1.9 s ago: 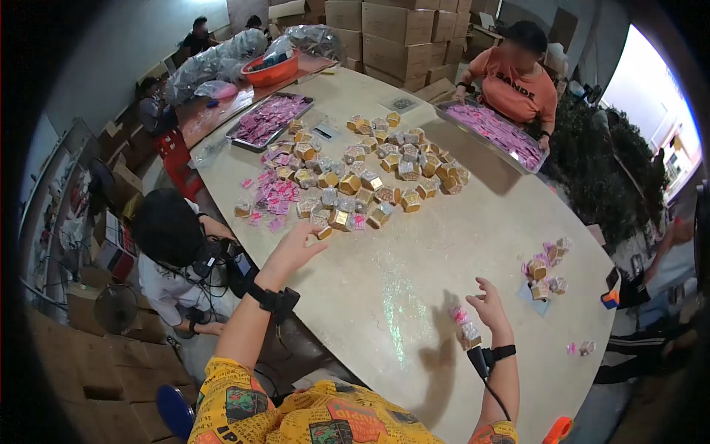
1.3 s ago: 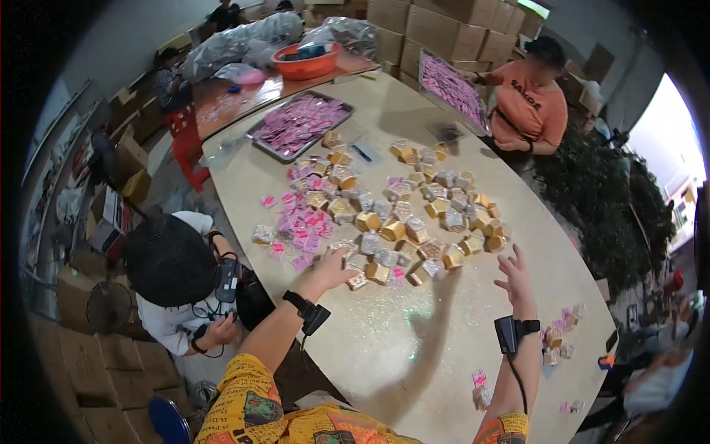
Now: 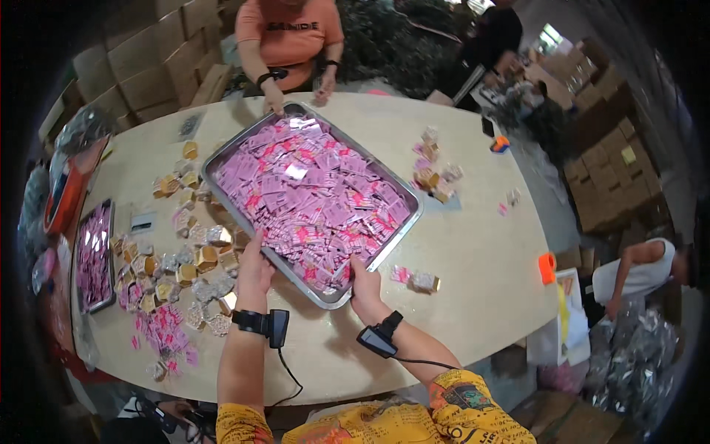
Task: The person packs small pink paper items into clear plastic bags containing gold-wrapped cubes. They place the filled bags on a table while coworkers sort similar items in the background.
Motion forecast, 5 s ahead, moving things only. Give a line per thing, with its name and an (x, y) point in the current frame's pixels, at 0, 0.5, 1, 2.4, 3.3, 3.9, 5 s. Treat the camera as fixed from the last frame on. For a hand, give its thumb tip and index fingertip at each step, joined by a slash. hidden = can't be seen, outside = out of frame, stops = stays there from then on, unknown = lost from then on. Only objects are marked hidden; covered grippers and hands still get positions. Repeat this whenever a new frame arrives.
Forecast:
large metal tray of pink tags: (312, 203) (315, 190) (326, 214) (297, 185) stops
bunch of pink paper tags: hidden hidden hidden hidden (308, 223) (309, 201) (357, 304)
gold ornament with pink tag: (423, 282) (435, 236) (490, 190) stops
left hand: (260, 230)/(268, 229) (259, 226)/(267, 228) (278, 248)/(285, 258) (289, 250)/(260, 232) (287, 211)/(284, 221) (291, 178)/(299, 186) (354, 319)/(364, 301)
right hand: (353, 255)/(350, 256) (425, 232)/(408, 227) (387, 235)/(396, 207) (356, 215)/(368, 187) (316, 207)/(342, 190) (301, 191)/(312, 184) (370, 321)/(362, 289)

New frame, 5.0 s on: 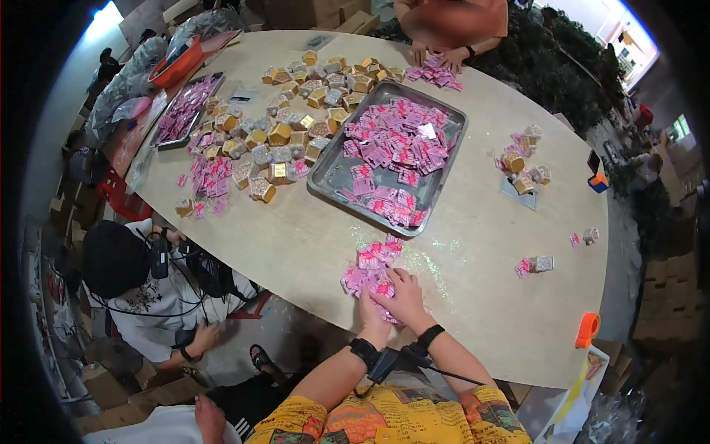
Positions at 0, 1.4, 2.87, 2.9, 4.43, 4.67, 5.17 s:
left hand: (364, 285)/(382, 277) (337, 267)/(329, 263) (388, 165)/(380, 169) (390, 164)/(384, 169) (379, 225)/(389, 210) (364, 256)/(374, 230) (388, 200)/(393, 178)
right hand: (374, 296)/(387, 268) (398, 202)/(430, 177) (391, 186)/(422, 172) (391, 186)/(421, 172) (385, 252)/(399, 212) (383, 278)/(388, 237) (393, 198)/(405, 175)

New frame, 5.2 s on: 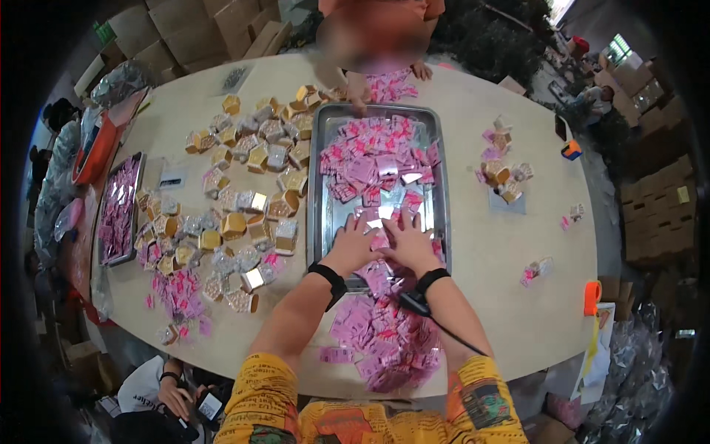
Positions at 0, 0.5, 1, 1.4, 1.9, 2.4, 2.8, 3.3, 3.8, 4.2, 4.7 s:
bunch of pink paper tags: (385, 340) (394, 328) (395, 342) (404, 346) (402, 333) (410, 328) (400, 325) (390, 335) stops
left hand: (380, 259)/(375, 230) (393, 273)/(377, 242) (393, 325)/(395, 308) (374, 359)/(383, 324) (368, 392)/(401, 379) (365, 337)/(367, 302) (365, 330)/(361, 298) (362, 328)/(356, 297) (317, 295)/(302, 269) (280, 278)/(269, 256) (291, 274)/(280, 253)
right hand: (383, 254)/(388, 222) (398, 283)/(400, 267) (415, 320)/(414, 316) (440, 359)/(455, 331) (413, 386)/(431, 357) (442, 334)/(463, 306) (412, 292)/(423, 267) (389, 311)/(387, 282) (414, 302)/(411, 278) (408, 311)/(405, 289) (430, 307)/(433, 286)

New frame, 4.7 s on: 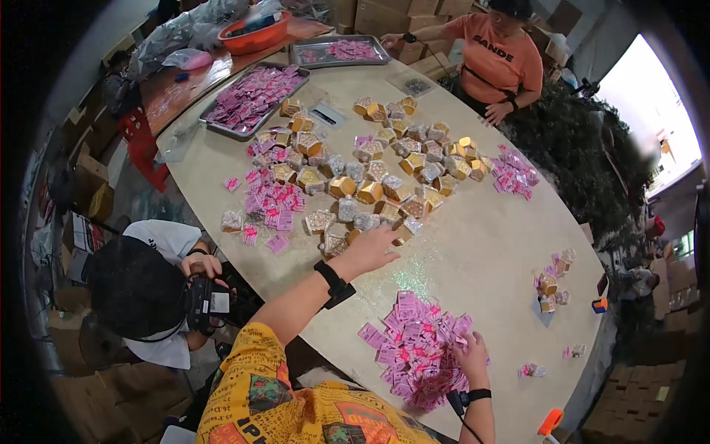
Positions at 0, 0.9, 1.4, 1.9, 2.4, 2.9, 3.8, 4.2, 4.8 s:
left hand: (397, 258)/(398, 239) (378, 335)/(376, 321) (353, 385)/(346, 373) (313, 410)/(303, 399) (373, 324)/(365, 308) (431, 284)/(424, 273) (406, 187)/(402, 176) (415, 180)/(409, 158) (403, 225)/(397, 211)
right hand: (455, 349)/(465, 335) (478, 354)/(485, 341) (487, 346)/(493, 331) (474, 352)/(473, 337) (504, 358)/(504, 344) (515, 357)/(514, 346) (479, 343)/(480, 330) (477, 367)/(480, 356) (468, 356)/(472, 345)

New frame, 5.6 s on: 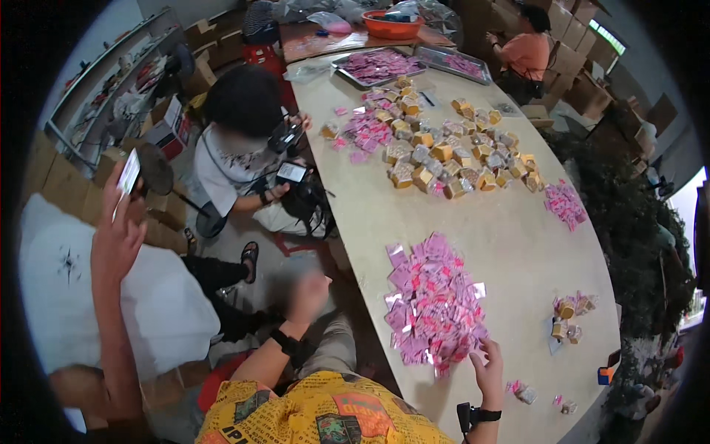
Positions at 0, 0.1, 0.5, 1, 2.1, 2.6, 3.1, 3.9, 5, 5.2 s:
clear plastic bag of strings: (308, 71) (308, 71) (308, 71) (308, 71) (308, 71) (308, 71) (308, 71) (309, 71) (557, 201) (535, 342)
left hand: (328, 281)/(330, 283) (322, 305)/(324, 305) (281, 344)/(280, 340) (277, 315)/(278, 312) (372, 102)/(365, 100) (356, 81)/(348, 81) (310, 88)/(303, 82) (314, 88)/(314, 90) (503, 212)/(501, 208) (481, 330)/(482, 329)
right hand: (473, 355)/(482, 339) (467, 367)/(475, 351) (420, 365)/(424, 350) (395, 326)/(397, 311) (438, 301)/(443, 287) (403, 235)/(423, 216) unknown

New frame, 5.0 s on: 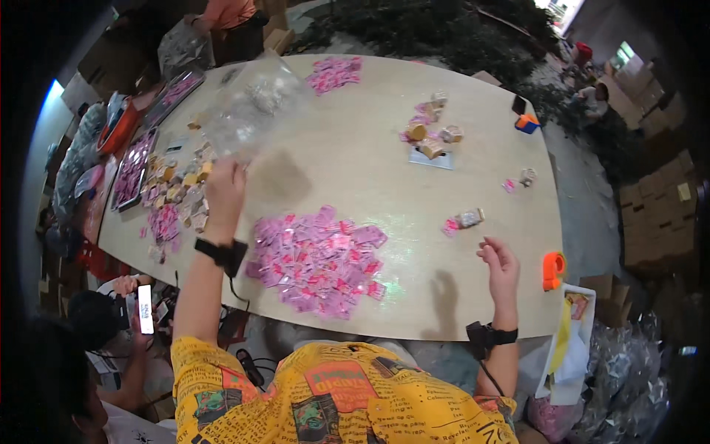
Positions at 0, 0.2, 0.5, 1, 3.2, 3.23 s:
clear plastic bag of strings: (255, 108) (382, 199) (429, 281) (420, 289) (411, 286) (411, 286)
left hand: (240, 168)/(237, 168) (337, 246)/(338, 244) (387, 307)/(386, 305) (380, 314)/(381, 311) (348, 234)/(347, 236) (350, 236)/(350, 239)
right hand: (484, 248)/(483, 238) (487, 257)/(480, 249) (477, 259)/(468, 258) (449, 239)/(446, 237) (434, 288)/(434, 286) (436, 286)/(437, 284)

